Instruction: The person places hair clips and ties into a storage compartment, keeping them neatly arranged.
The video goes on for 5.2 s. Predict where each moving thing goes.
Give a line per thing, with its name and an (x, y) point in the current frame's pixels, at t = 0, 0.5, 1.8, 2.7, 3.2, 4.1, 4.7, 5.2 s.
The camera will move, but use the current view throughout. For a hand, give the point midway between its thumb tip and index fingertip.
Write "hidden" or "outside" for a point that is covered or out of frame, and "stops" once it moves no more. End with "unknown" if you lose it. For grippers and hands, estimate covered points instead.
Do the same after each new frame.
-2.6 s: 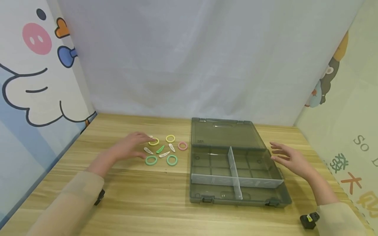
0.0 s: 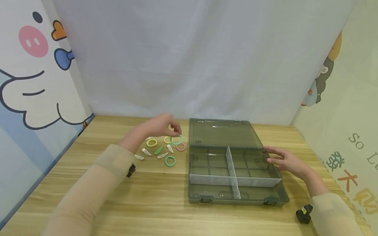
green hair tie: (177, 139) (191, 138) (219, 165) (222, 176) stops
left hand: (178, 135) (191, 134) (219, 159) (223, 171) (223, 169) (207, 161) (189, 155) (179, 153)

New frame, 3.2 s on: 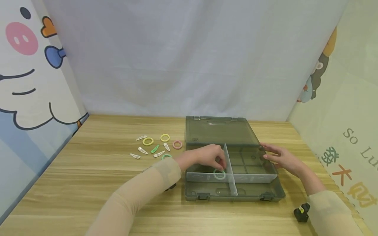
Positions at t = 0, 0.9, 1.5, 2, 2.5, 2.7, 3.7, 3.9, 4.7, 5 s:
green hair tie: (167, 157) (167, 157) (167, 157) (167, 157) (167, 157) (167, 159) (168, 159) (169, 158) (178, 149) (184, 148)
left hand: (220, 167) (203, 159) (185, 153) (175, 152) (169, 154) (169, 155) (171, 154) (171, 153) (180, 145) (185, 143)

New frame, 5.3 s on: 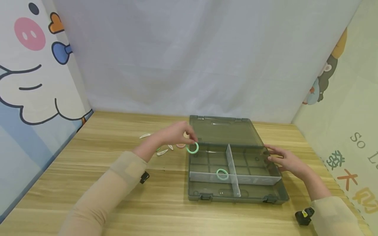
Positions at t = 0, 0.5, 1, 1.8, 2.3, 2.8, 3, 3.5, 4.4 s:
green hair tie: (193, 147) (201, 152) (209, 163) (210, 174) stops
left hand: (193, 142) (202, 145) (209, 156) (212, 168) (212, 169) (209, 166) (208, 163) (200, 154) (182, 136)

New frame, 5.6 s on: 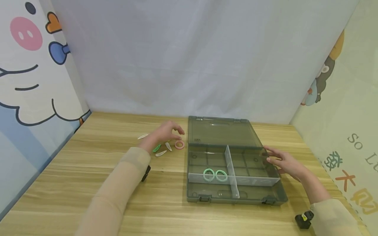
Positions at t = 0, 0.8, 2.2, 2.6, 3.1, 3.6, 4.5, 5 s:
pink hair tie: (180, 144) (180, 144) (181, 143) (185, 143) (193, 148) (199, 159) (197, 171) (196, 174)
left hand: (181, 135) (180, 141) (183, 138) (186, 139) (195, 144) (201, 155) (199, 168) (199, 170)

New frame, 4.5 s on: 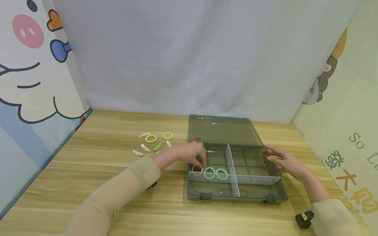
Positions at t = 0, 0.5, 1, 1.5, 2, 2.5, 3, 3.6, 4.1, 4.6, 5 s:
left hand: (200, 167) (200, 169) (200, 167) (198, 160) (192, 149) (181, 136) (172, 130) (167, 129) (166, 132) stops

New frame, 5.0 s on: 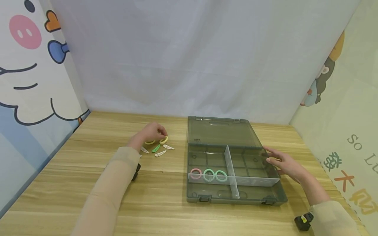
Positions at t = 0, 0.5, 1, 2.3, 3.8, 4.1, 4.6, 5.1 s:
yellow hair tie: (164, 140) (165, 139) (169, 136) (192, 133) (217, 156) (218, 159) (218, 163) (219, 164)
left hand: (166, 136) (167, 135) (170, 132) (190, 129) (216, 150) (218, 152) (219, 158) (220, 158)

